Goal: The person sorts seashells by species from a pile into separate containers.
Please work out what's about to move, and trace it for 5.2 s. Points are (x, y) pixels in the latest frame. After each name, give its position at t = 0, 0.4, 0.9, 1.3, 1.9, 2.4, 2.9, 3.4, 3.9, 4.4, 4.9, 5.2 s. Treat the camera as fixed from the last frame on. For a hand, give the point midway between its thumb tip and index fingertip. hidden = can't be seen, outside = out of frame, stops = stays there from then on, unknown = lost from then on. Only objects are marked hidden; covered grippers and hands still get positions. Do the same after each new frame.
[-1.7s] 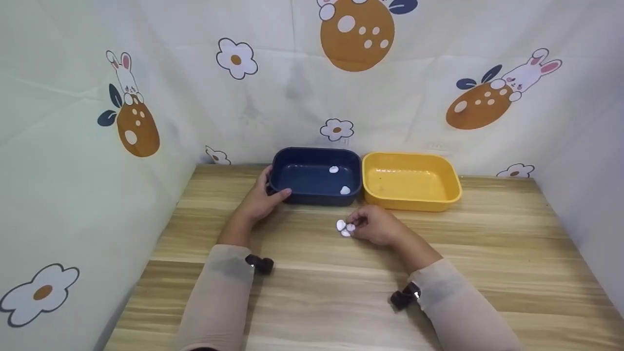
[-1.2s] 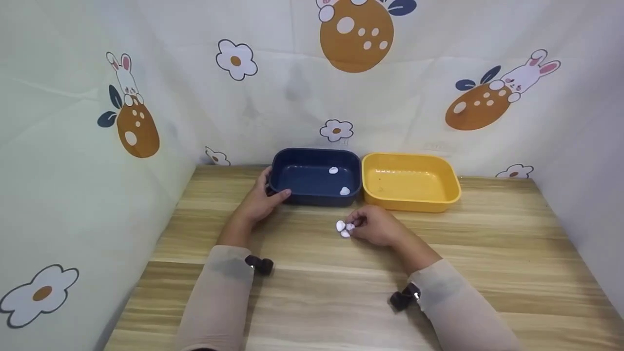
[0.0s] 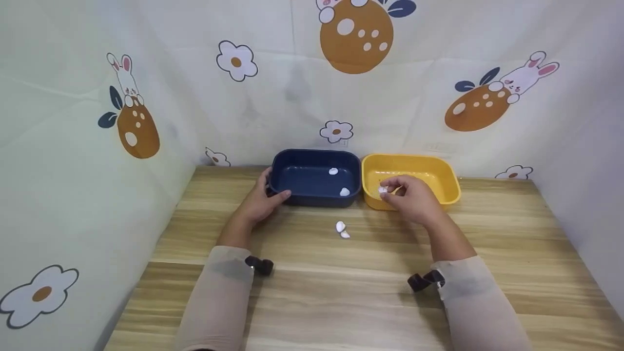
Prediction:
small pinkish-white seashell: (383, 190) (402, 183) (399, 190) (397, 196) stops
small white seashell: (345, 235) (345, 235) (345, 235) (345, 235) (345, 235) (345, 235) (344, 235) (344, 235) (342, 238) (344, 238) (355, 220) (375, 200)
right hand: (377, 195) (395, 187) (399, 183) (389, 186) (356, 204) (340, 235) (339, 243) (340, 244) (339, 244) (340, 244) (352, 226) (371, 206)

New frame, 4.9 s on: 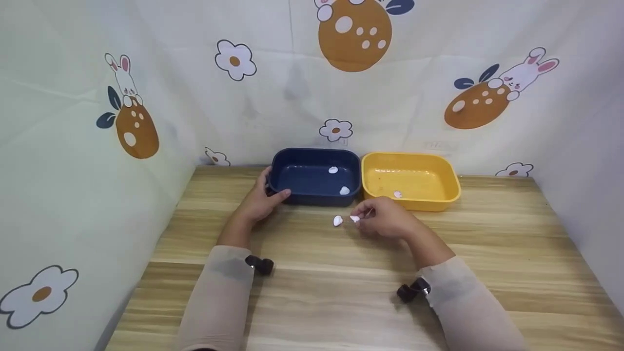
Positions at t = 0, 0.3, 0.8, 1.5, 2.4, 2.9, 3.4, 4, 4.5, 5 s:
small white seashell: (355, 218) (375, 199) (406, 179) hidden hidden hidden hidden hidden hidden hidden
larger white oval seashell: (337, 220) (337, 220) (337, 220) (337, 220) (337, 220) (337, 220) (337, 220) (334, 218) (335, 207) (350, 184)
right hand: (352, 225) (371, 204) (401, 184) (384, 187) (333, 201) (336, 220) (334, 225) (333, 223) (334, 211) (347, 188)

